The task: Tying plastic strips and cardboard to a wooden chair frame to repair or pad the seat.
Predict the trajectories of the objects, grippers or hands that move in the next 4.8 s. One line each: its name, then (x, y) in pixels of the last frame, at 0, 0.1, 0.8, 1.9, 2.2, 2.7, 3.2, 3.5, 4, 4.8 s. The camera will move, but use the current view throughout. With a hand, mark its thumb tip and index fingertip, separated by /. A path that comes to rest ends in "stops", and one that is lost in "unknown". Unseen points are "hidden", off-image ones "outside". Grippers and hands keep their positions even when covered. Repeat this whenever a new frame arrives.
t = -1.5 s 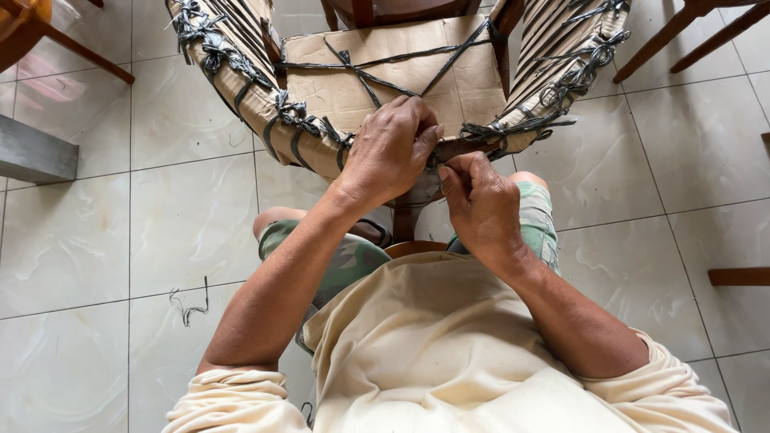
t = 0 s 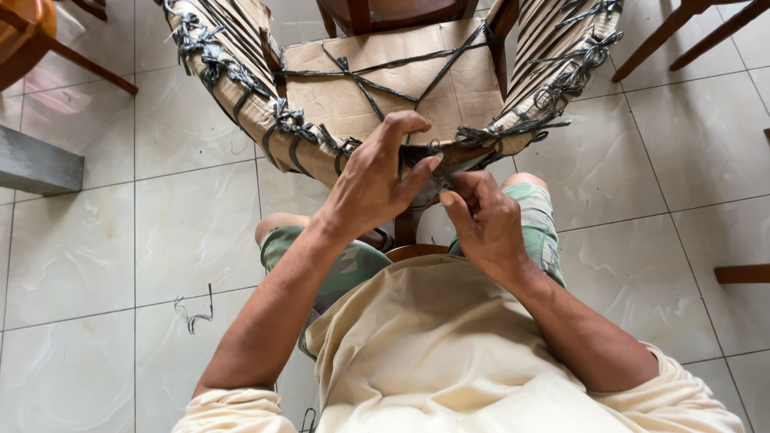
dark gray plastic strip: (438, 168) (444, 168) (461, 153) stops
dark gray plastic strip: (497, 133) (497, 133) (497, 133) (497, 133) (503, 125) (516, 130) (522, 129) (519, 128) (491, 123) (513, 96)
left hand: (429, 159)/(422, 125) (421, 160)/(414, 131) (394, 265)/(386, 253) (454, 219)/(466, 203) (488, 145)/(490, 120) (506, 135)/(511, 115) (496, 127)/(501, 117) (497, 121)/(510, 90) (499, 81)/(498, 79) (533, 46)/(537, 29)
right hand: (450, 190)/(455, 186) (464, 203)/(463, 197) (496, 252)/(494, 245) (544, 142)/(552, 102) (545, 136)/(550, 117) (546, 143)/(550, 129) (548, 138)/(545, 146) (542, 143)/(537, 149) (546, 113)/(535, 112) (524, 83)/(521, 86)

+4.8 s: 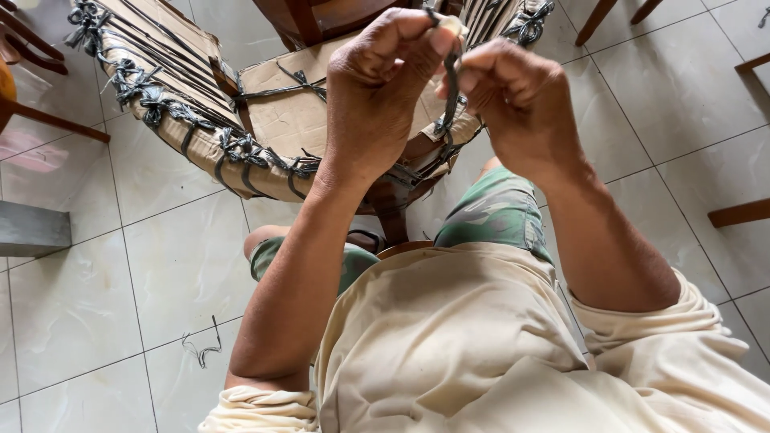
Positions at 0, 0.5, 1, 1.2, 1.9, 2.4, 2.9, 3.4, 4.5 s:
dark gray plastic strip: (450, 96) (448, 72) (459, 77) (472, 93) (499, 119) (494, 134) (491, 145) (474, 80) (441, 119)
left hand: (445, 53)/(447, 33) (445, 114)/(448, 116) (444, 106)/(448, 97) (451, 117)/(437, 101) (434, 98)/(426, 53) (423, 92)/(414, 67) (439, 110)/(431, 104) (458, 143)/(461, 141) (445, 107)/(448, 126)
right hand: (457, 83)/(454, 87) (468, 18)/(452, 16) (448, 124)/(452, 116) (461, 112)/(457, 115) (500, 133)/(487, 138) (494, 149)/(479, 156) (504, 155)/(495, 160) (463, 90)/(457, 97) (440, 129)/(448, 88)

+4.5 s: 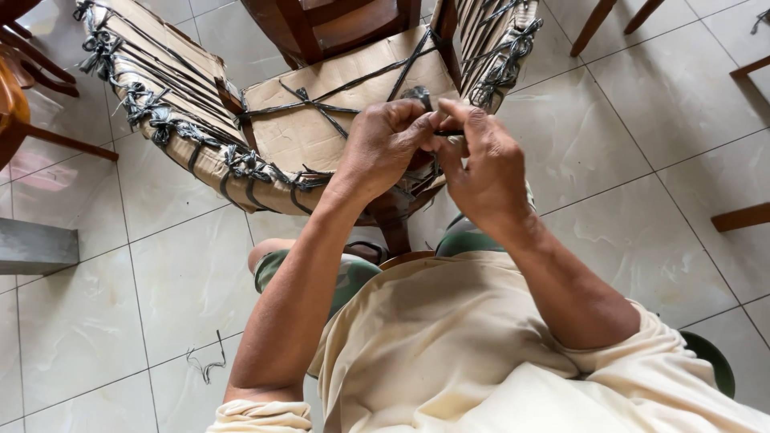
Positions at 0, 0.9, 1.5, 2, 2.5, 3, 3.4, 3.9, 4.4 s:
dark gray plastic strip: (438, 127) (435, 142) (439, 144) (442, 140) (443, 143) (442, 141) (439, 143) (438, 148) (441, 156)
left hand: (440, 116)/(443, 134) (426, 144)/(426, 103) (429, 135)/(428, 130) (438, 146)/(434, 137) (437, 145)/(430, 144) (434, 148)/(430, 139) (430, 141)/(423, 140) (407, 139)/(400, 137) (400, 143)/(395, 139)
right hand: (436, 137)/(442, 97) (440, 134)/(435, 126) (447, 135)/(436, 144) (449, 133)/(440, 140) (448, 134)/(441, 141) (450, 131)/(442, 139) (452, 136)/(447, 138) (464, 150)/(458, 156) (469, 168)/(464, 176)

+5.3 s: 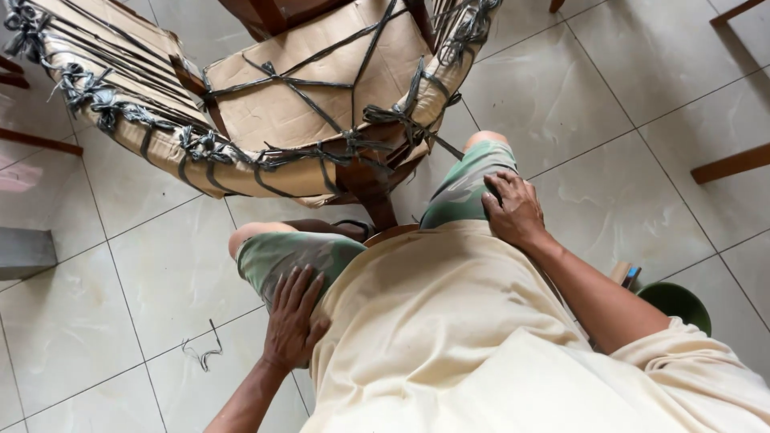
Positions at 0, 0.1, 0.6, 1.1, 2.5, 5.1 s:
left hand: (329, 318)/(321, 276) (333, 330)/(323, 287) (340, 335)/(332, 291) (340, 341)/(333, 300) (319, 322)/(285, 291) unknown
right hand: (484, 198)/(486, 179) (482, 199)/(482, 180) (497, 205)/(492, 195) (510, 217)/(499, 199) (507, 192)/(541, 150) (480, 129)/(499, 120)

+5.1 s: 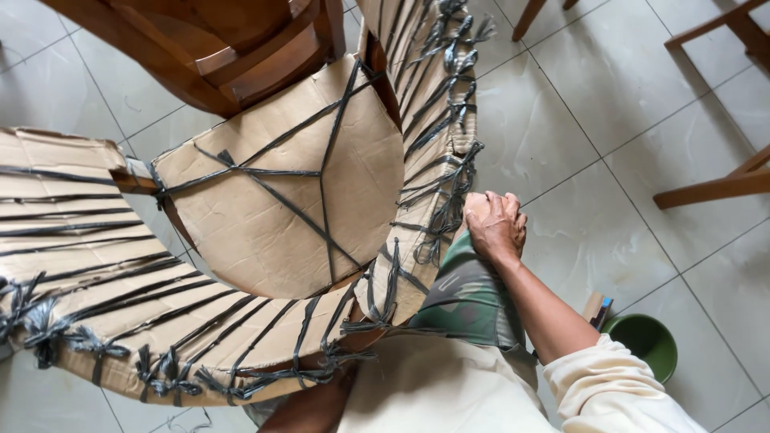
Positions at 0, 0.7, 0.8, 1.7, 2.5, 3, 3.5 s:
dark gray plastic strip: (457, 111) (457, 111) (457, 111) (437, 127) (427, 128) (436, 125) (430, 117)
right hand: (469, 213)/(487, 195) (469, 221)/(486, 206) (468, 221)/(485, 208) (481, 208)/(485, 200) (463, 128)/(462, 141) (489, 117)/(486, 122) (445, 82)/(447, 89)

